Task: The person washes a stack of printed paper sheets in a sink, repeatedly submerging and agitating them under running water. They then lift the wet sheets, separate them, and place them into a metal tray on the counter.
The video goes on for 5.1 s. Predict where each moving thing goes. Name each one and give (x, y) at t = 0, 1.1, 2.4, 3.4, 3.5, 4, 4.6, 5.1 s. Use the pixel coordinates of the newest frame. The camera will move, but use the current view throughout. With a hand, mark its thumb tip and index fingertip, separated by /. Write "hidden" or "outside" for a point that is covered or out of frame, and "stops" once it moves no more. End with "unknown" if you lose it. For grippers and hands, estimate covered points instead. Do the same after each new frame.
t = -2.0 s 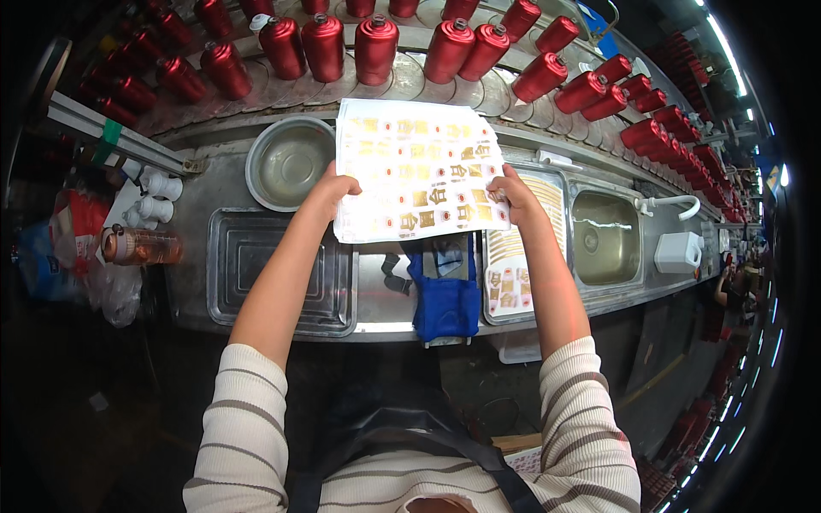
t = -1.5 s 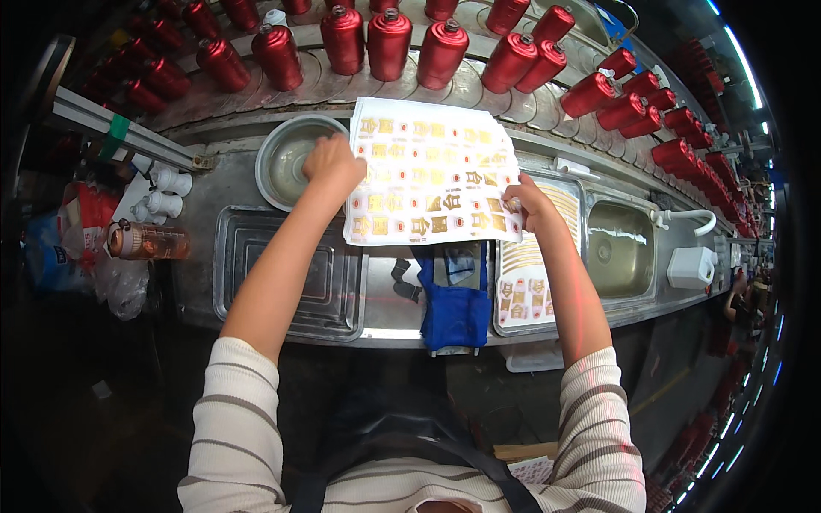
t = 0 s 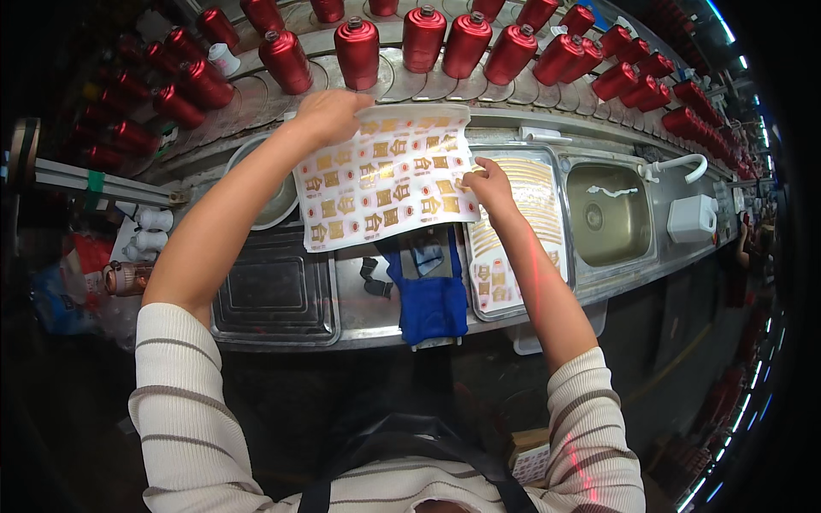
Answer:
sheets with gold characters and red dots: (382, 178) (274, 208) (261, 278) (263, 282) stops
left hand: (347, 119)/(367, 104) (192, 202)/(213, 168) (274, 330)/(284, 314) (276, 348)/(291, 353) (251, 335)/(256, 340) (219, 233)/(222, 223) (221, 242)/(225, 237) (218, 236)/(224, 229)
right hand: (465, 179)/(476, 159) (398, 104)/(374, 79) (206, 311)/(208, 303) (331, 318)/(342, 302) (330, 322)/(343, 299) (328, 326)/(342, 301) (340, 311)/(345, 302) (334, 310)/(340, 301)

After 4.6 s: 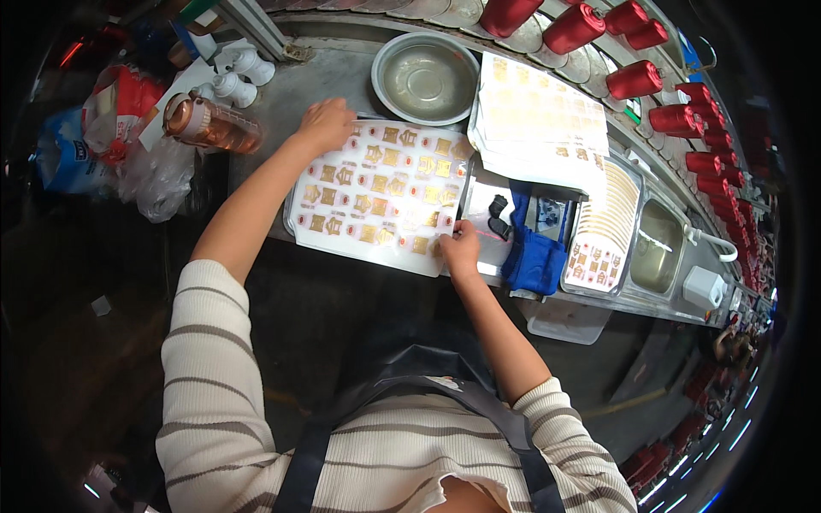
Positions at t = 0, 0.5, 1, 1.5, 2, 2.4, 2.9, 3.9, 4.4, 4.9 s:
sheets with gold characters and red dots: (378, 192) (379, 188) (385, 189) (407, 196) stops
stack of gold-printed white sheets: (540, 122) (540, 122) (540, 122) (540, 122) (540, 122) (540, 122) (535, 132) (534, 139) (532, 135) (526, 134)
narrow sheet with gold square labels: (548, 103) (548, 103) (548, 103) (548, 103) (548, 103) (548, 103) (536, 114) (542, 129) (537, 128) (529, 126)
left hand: (345, 127)/(348, 123) (342, 120)/(349, 115) (345, 123)/(354, 118) (369, 129)/(378, 123) (366, 128)/(373, 112) (476, 146)/(480, 125) (536, 78)/(534, 66) (547, 95)/(551, 93) (548, 100)/(551, 95) (485, 69)/(485, 53)
right hand: (444, 236)/(450, 229) (441, 234)/(449, 227) (442, 235)/(451, 230) (466, 241)/(473, 232) (480, 247)/(491, 227) (598, 200)/(600, 194) (586, 177)/(579, 172) (594, 160)/(579, 154) (586, 151)/(574, 143) (578, 161)/(571, 146)

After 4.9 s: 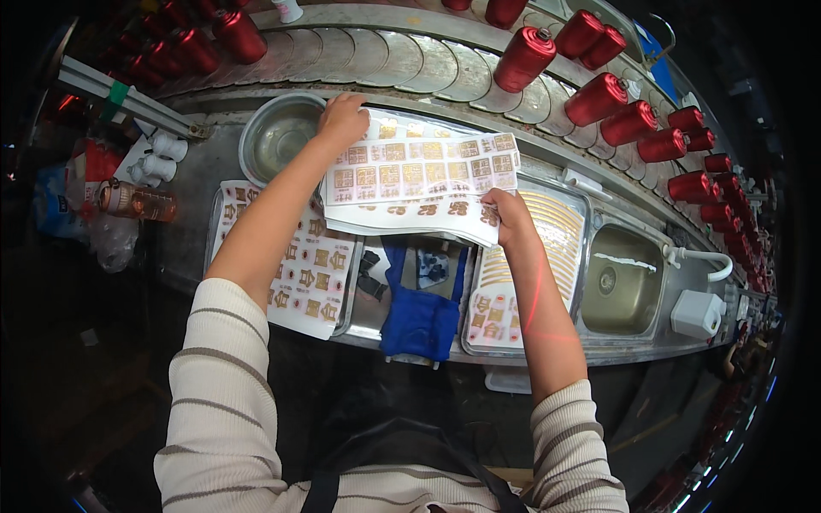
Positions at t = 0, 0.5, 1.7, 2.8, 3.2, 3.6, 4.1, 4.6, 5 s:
stack of gold-printed white sheets: (418, 178) (427, 176) (420, 162) (416, 175) stops
left hand: (361, 115)/(365, 98) (365, 119)/(377, 106) (375, 93)/(385, 93) (381, 115)/(390, 103) (385, 114)/(391, 104) (388, 112)/(398, 102) (390, 118)/(401, 106) (399, 118)/(400, 107) (401, 118)/(401, 105)
right hand: (485, 198)/(478, 182) (493, 198)/(492, 180) (487, 179)/(482, 155) (507, 140)/(515, 133) (505, 134)/(507, 132) (508, 144)/(514, 124) (494, 139)/(493, 128) (507, 136)/(500, 140) (511, 125)/(500, 131)

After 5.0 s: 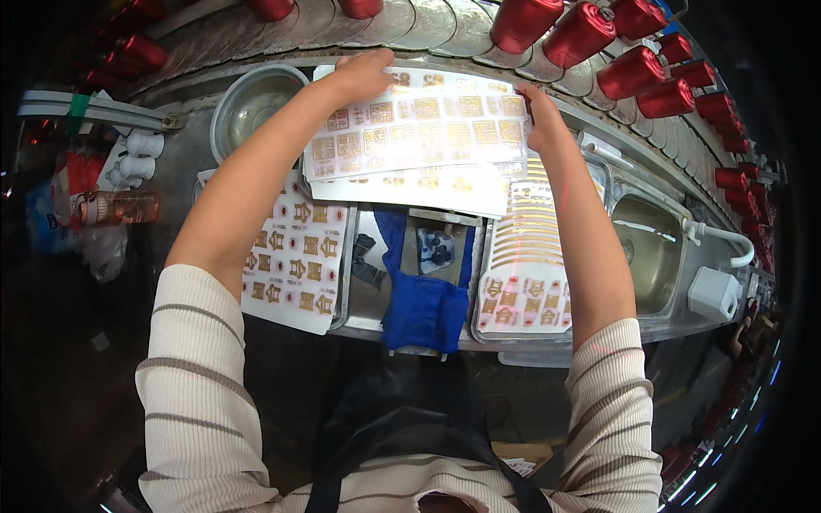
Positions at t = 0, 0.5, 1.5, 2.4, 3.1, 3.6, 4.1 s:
left hand: (389, 80)/(389, 66) (382, 80)/(387, 65) (378, 74)/(380, 64) (384, 84)/(392, 71) (320, 87)/(317, 62) (313, 133)/(306, 107) (311, 129)/(306, 104)
right hand: (517, 83)/(505, 90) (523, 76)/(494, 88) (517, 190)/(482, 201) (524, 182)/(486, 184) (524, 161)/(545, 144) (516, 140)/(521, 126) (520, 145)/(523, 146)

